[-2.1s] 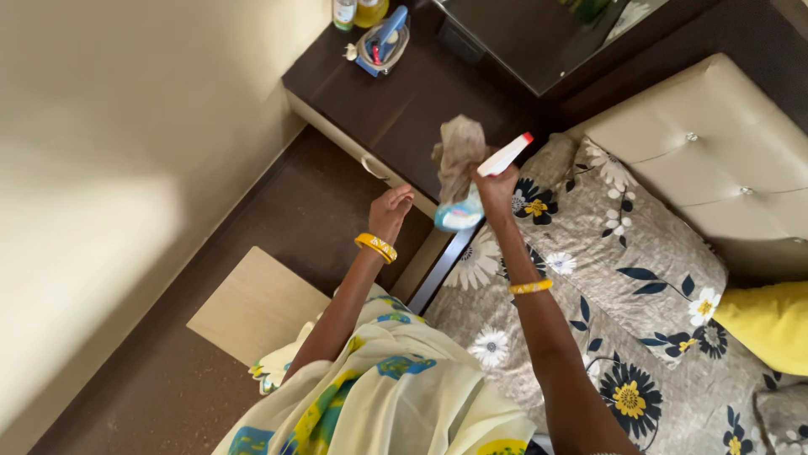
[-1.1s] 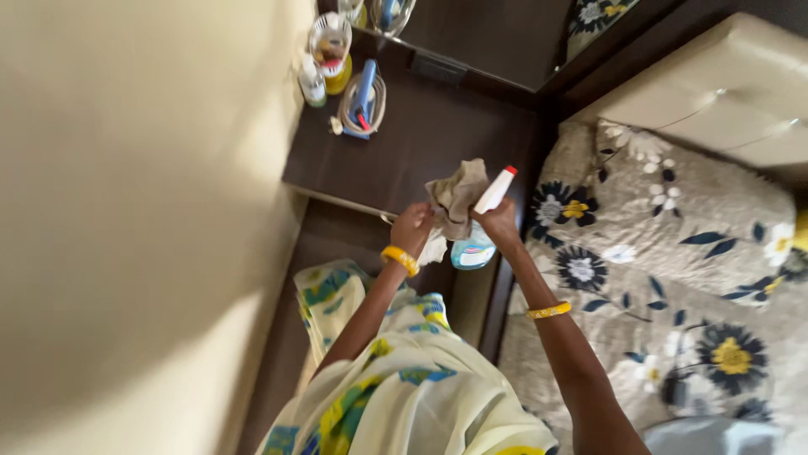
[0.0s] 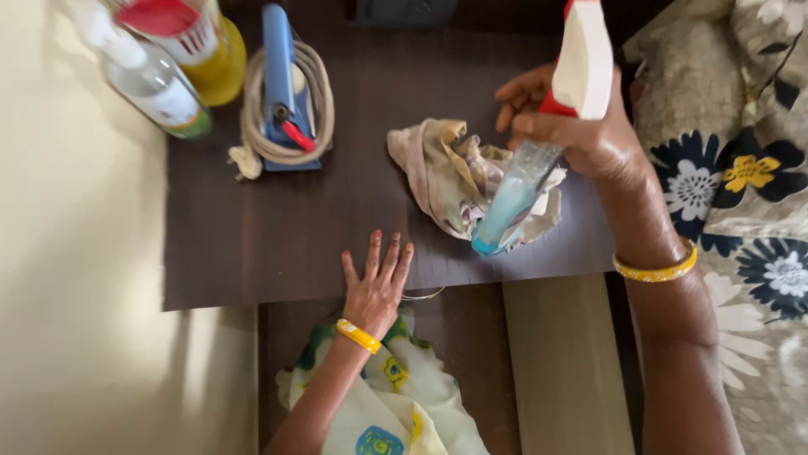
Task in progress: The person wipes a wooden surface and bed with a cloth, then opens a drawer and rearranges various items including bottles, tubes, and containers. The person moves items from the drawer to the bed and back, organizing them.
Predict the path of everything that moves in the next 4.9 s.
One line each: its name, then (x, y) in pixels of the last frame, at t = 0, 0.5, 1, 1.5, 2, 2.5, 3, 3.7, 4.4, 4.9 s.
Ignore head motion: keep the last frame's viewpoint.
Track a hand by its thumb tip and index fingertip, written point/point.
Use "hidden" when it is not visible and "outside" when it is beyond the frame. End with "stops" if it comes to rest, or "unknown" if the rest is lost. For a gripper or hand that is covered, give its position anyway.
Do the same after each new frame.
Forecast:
spray bottle with blue liquid: (537, 158) (536, 185) (654, 244) (705, 253) (729, 243) (724, 221) (690, 236) stops
light wooden drawer with metal handle: (416, 287) (416, 287) (416, 287) (416, 287) (416, 287) (416, 287) (416, 287) (414, 273) (411, 351) (422, 438)
left hand: (391, 284)/(408, 245) (417, 288)/(407, 243) (419, 287)/(406, 243) (416, 291)/(410, 244) (413, 285)/(409, 241) (408, 284)/(403, 238) (411, 281)/(408, 236) (421, 287)/(407, 242) (426, 344)/(402, 301) (410, 411)/(386, 385)
right hand: (522, 127)/(509, 96) (539, 168)/(536, 137) (693, 204)/(692, 201) outside/(803, 215) (789, 209)/outside (686, 247)/(701, 254) (479, 323)/(482, 308) (409, 287)/(410, 284) (405, 374)/(410, 370) outside

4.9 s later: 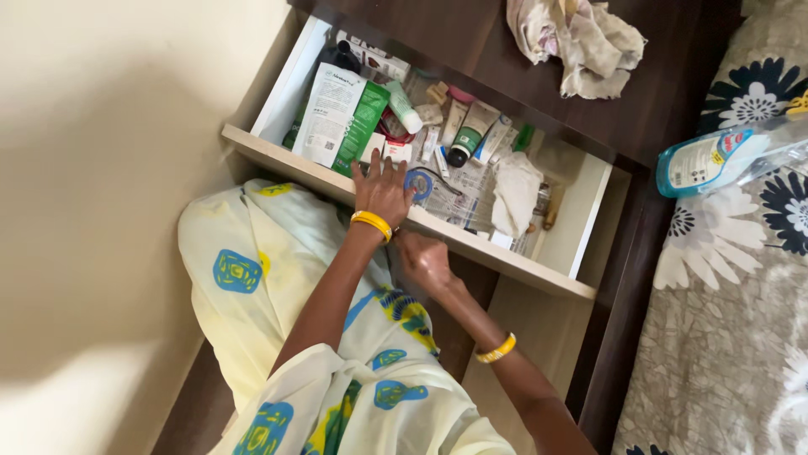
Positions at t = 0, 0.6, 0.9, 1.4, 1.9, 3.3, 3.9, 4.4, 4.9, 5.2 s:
light wooden drawer with metal handle: (410, 216) (402, 249) stops
white and green NeutraVed pouch: (338, 119) (338, 119) (338, 119) (334, 147) (330, 145) outside stops
round black container: (341, 58) (341, 58) (341, 58) (341, 58) (341, 58) (341, 58) (341, 58) (296, 102) (383, 19) (416, 16)
left hand: (412, 189)/(402, 159) (394, 219)/(386, 201) (396, 218)/(388, 194) (325, 159)/(300, 129) (318, 158)/(284, 119) (296, 145)/(289, 132) (308, 149)/(293, 134) (309, 151)/(296, 132) (307, 149)/(296, 131) (297, 147)/(292, 133)
right hand: (405, 244)/(407, 240) (399, 228)/(400, 225) (399, 228)/(400, 226) (374, 197)/(371, 196) (368, 152)/(368, 151) (363, 64)/(366, 63) (335, 136)/(349, 132) (328, 91)/(337, 81) (425, 1)/outside outside

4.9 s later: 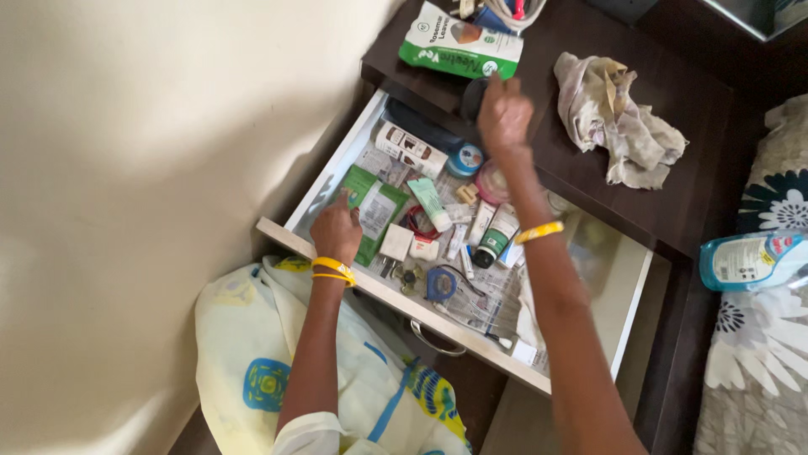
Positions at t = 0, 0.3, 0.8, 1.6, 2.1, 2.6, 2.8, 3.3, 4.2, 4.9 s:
round black container: (477, 101) (500, 99) (507, 103) (520, 111) stops
green packet with white label: (371, 211) (371, 211) (371, 211) (368, 209) (369, 212) (397, 200) (406, 177) (437, 32) stops
mint green tube with white cap: (429, 202) (429, 202) (429, 202) (429, 202) (429, 202) (429, 202) (429, 202) (429, 202) (418, 170) (400, 104)
left hand: (356, 208)/(346, 190) (347, 205)/(344, 191) (351, 206)/(345, 189) (356, 210)/(338, 190) (355, 210)/(333, 188) (367, 207)/(321, 179) (366, 202)/(330, 179) (369, 215)/(355, 200) (369, 213)/(357, 199) (368, 220)/(357, 201)
right hand: (492, 88)/(495, 71) (515, 88)/(513, 78) (499, 104)/(514, 85) (365, 190)/(373, 184) (362, 208)/(361, 202) (413, 189)/(412, 173) (433, 162)/(432, 150) (495, 46)/(499, 39) (426, 190)/(422, 162) (422, 118)/(415, 100)

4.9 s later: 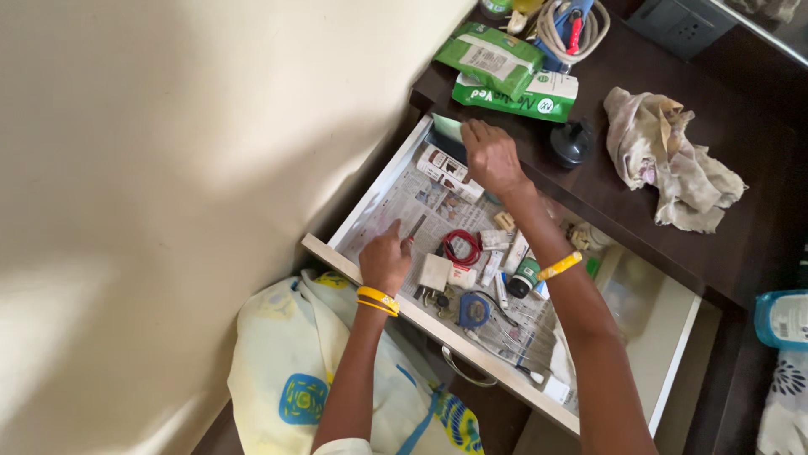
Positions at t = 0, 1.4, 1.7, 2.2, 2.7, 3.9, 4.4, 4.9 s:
round black container: (571, 143) (571, 143) (571, 143) (571, 143) (496, 128) (437, 79) stops
mint green tube with white cap: (451, 129) (619, 177) (602, 149) (594, 128) (604, 146) stops
right hand: (471, 143)/(466, 126) (604, 193)/(630, 182) (590, 168)/(610, 159) (582, 130)/(605, 111) (502, 121)/(511, 100) (471, 185)/(477, 184) (451, 193)/(468, 189) (438, 207)/(461, 202)

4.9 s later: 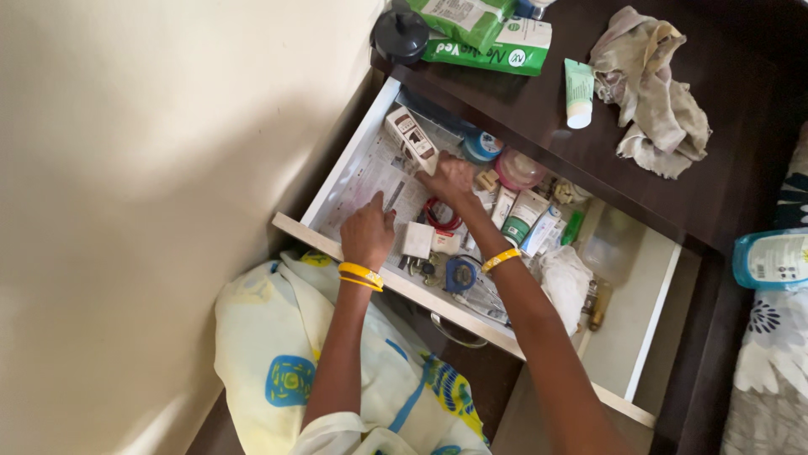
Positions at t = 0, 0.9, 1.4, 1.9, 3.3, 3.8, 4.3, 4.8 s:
white and brown carton: (413, 139) (564, 102) (558, 87) stops
dark oblong case: (434, 112) (434, 112) (434, 112) (431, 115) (624, 72) (618, 84) stops
silver-grey carton: hidden hidden (434, 123) (434, 123) (434, 123) (427, 114) (419, 131) (435, 164)
right hand: (418, 175)/(442, 168) (543, 132)/(578, 133) (458, 163)/(477, 141) (438, 143)/(463, 118) (608, 90)/(649, 82) (445, 138)/(457, 138) (424, 150)/(438, 150) (445, 197)/(461, 159)

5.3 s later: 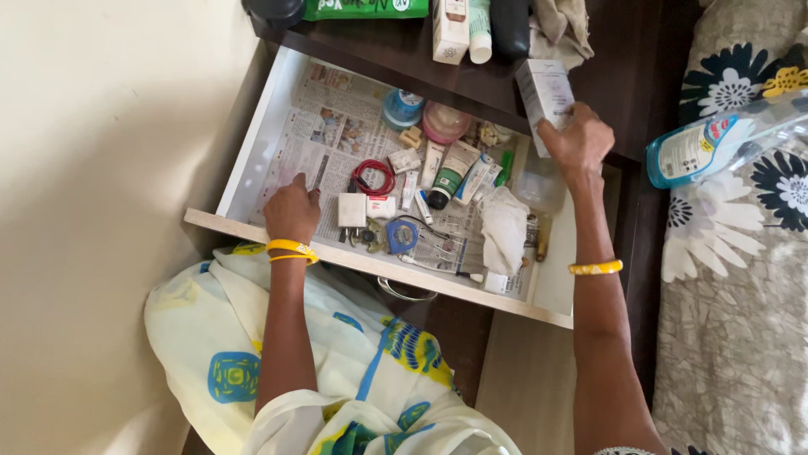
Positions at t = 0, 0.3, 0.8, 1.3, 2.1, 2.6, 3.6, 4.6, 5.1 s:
silver-grey carton: (547, 101) (545, 49) (541, 57) stops
white charger with coiled red cable: (352, 210) (352, 210) (352, 210) (344, 213) (362, 192) (591, 117) (594, 99) stops
white and green tube with black cap: (451, 174) (451, 174) (451, 174) (451, 174) (451, 174) (451, 174) (459, 170) (504, 54) (502, 61)
left hand: (318, 192)/(304, 188) (313, 193)/(301, 190) (314, 190)/(302, 189) (315, 190)/(302, 191) (316, 196)/(303, 192) (403, 236)/(394, 216) (405, 233)/(390, 216) (403, 235)/(390, 221) (407, 236)/(392, 225)
right hand: (544, 124)/(569, 113) (531, 72)/(558, 73) (388, 179)/(388, 159) (352, 235)/(345, 193) (367, 212)/(367, 168) (573, 135)/(607, 114) (444, 202)/(438, 177) (509, 103)/(497, 64) (434, 167)/(435, 156)

